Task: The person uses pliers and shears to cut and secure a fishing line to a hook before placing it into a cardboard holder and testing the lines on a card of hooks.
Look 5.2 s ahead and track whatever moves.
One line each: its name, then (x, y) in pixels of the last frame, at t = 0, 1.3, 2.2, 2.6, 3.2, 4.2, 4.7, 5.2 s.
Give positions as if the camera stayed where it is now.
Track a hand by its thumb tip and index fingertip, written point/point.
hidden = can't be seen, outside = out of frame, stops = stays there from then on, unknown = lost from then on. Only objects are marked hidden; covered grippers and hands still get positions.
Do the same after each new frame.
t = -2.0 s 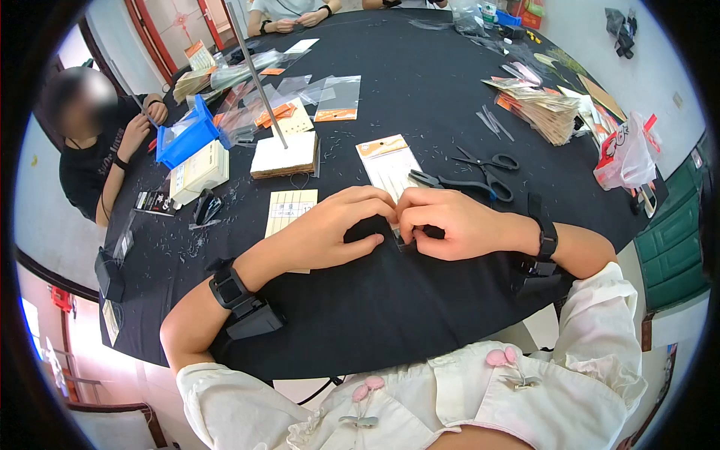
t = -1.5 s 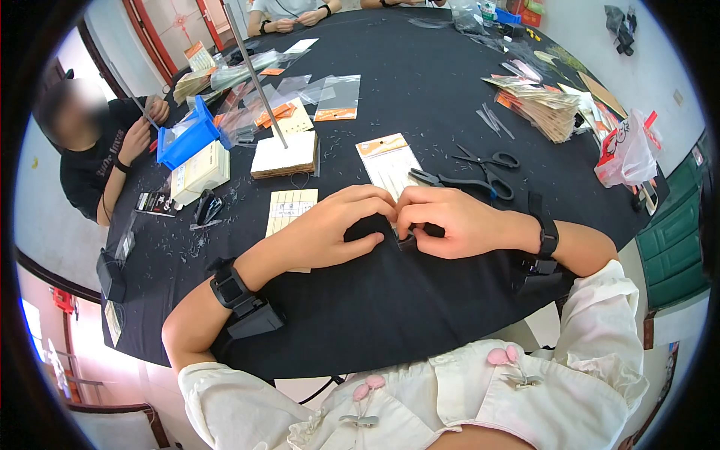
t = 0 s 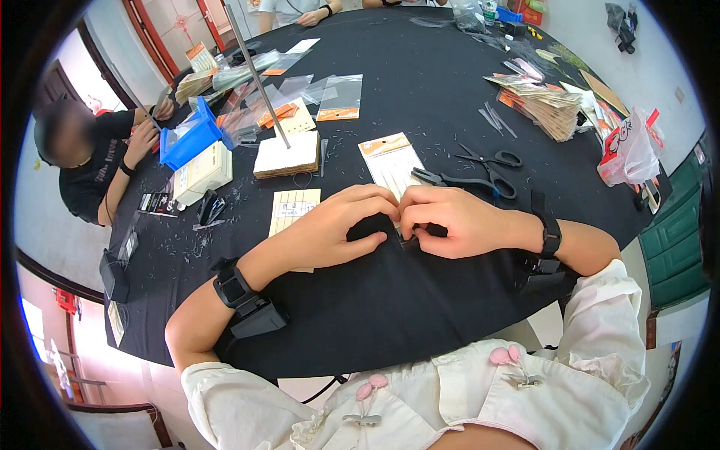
left hand: (378, 242)/(397, 221) (379, 241)/(397, 222) (379, 240)/(397, 219) (261, 204)/(252, 100) (263, 220)/(259, 153) (366, 217)/(387, 182) (369, 232)/(399, 199) (367, 233)/(399, 200)

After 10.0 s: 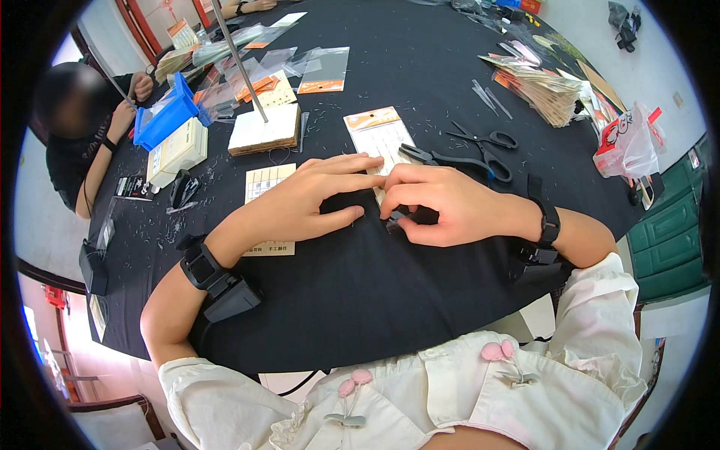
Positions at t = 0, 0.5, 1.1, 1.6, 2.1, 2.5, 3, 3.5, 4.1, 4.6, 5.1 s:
right hand: (410, 222)/(400, 221) (406, 229)/(404, 222) stops

